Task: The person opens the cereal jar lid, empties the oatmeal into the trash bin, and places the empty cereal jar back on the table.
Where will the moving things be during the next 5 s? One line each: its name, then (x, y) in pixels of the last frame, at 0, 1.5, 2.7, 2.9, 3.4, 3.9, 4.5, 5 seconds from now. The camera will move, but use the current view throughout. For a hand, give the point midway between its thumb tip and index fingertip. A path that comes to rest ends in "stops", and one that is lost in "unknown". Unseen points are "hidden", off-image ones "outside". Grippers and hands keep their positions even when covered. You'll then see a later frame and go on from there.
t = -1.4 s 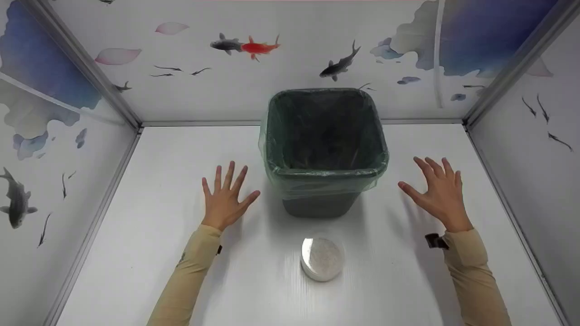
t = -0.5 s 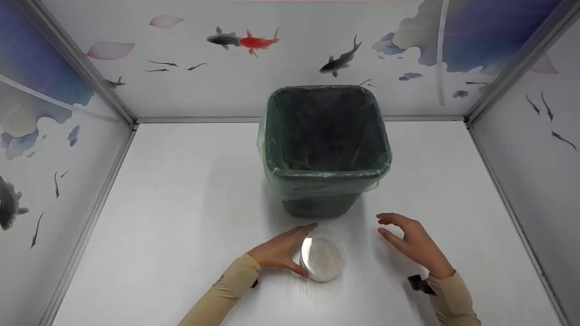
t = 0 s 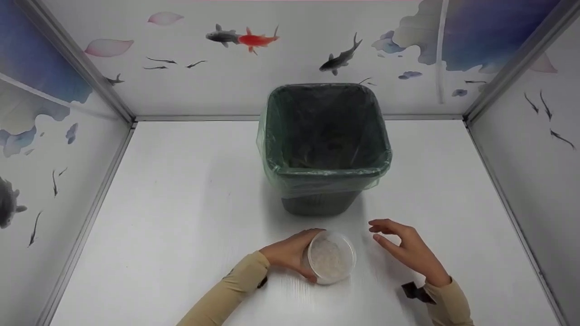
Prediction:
clear plastic cereal jar: (328, 258) (320, 252) (315, 265) (315, 263) (316, 252) (321, 245) (320, 246) (320, 258)
clear round jar lid: (333, 255) (337, 253) (334, 268) (334, 264) (333, 254) (340, 247) (337, 246) (338, 260)
left hand: (326, 256) (333, 253) (330, 262) (329, 260) (331, 253) (332, 246) (334, 246) (333, 256)
right hand: (374, 231) (343, 251) (334, 272) (336, 273) (343, 254) (343, 244) (339, 250) (337, 269)

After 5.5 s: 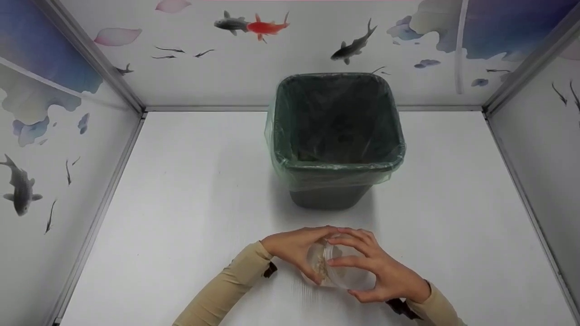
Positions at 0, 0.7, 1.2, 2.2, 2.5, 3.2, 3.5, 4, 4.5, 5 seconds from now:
clear plastic cereal jar: (323, 259) (325, 249) (322, 255) (301, 240) (295, 236) (285, 232) (286, 232) (285, 236) (285, 237) (281, 238)
left hand: (338, 257) (338, 249) (335, 255) (305, 239) (296, 236) (286, 231) (287, 232) (286, 236) stops
right hand: (342, 275) (346, 244) (342, 262) (341, 255) (340, 255) (335, 258) (342, 240) (394, 193) (412, 140) (394, 115)

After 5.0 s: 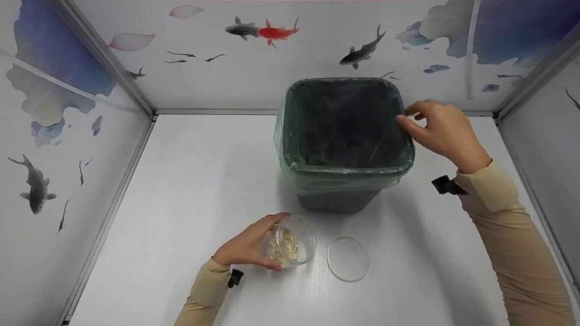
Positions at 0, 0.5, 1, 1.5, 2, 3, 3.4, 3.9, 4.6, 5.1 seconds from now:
clear plastic cereal jar: (288, 242) (289, 244) (294, 239) (277, 224) (246, 182) (244, 114) (255, 103) (272, 98) (290, 97) (296, 98)
left hand: (290, 242) (291, 243) (296, 239) (280, 224) (248, 185) (246, 120) (259, 107) (275, 102) (294, 101) (300, 102)
right hand: (404, 120) (407, 125) (409, 127) (409, 128) stops

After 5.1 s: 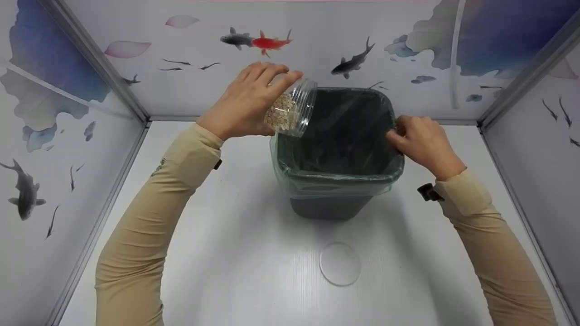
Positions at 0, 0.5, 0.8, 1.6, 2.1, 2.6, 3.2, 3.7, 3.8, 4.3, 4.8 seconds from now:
clear plastic cereal jar: (288, 105) (287, 103) (289, 105) (298, 109) (299, 109) (301, 107) (302, 108) (305, 108) (304, 109) (307, 111) (310, 110)
left hand: (292, 109) (292, 107) (294, 107) (300, 103) (301, 103) (304, 100) (305, 107) (308, 104) (308, 104) (310, 105) (312, 109)

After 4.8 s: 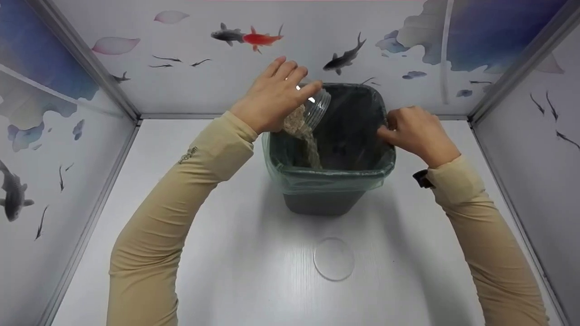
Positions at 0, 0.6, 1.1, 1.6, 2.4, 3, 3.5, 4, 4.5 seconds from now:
clear plastic cereal jar: (301, 106) (305, 107) (301, 109) (300, 110) (305, 114) (302, 115) (304, 115) (307, 117) (309, 116)
left hand: (303, 104) (306, 107) (302, 106) (302, 108) (310, 110) (309, 113) (313, 115) (317, 114) (320, 113)

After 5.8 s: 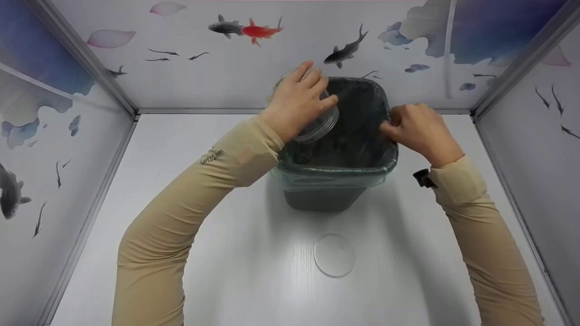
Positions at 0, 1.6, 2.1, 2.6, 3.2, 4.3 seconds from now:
clear plastic cereal jar: (306, 106) (317, 100) (319, 103) (316, 101) (313, 98) (230, 84)
left hand: (324, 104) (343, 92) (345, 104) unknown
right hand: (394, 130) (392, 130) (395, 130) (395, 130) (389, 129) (390, 174)

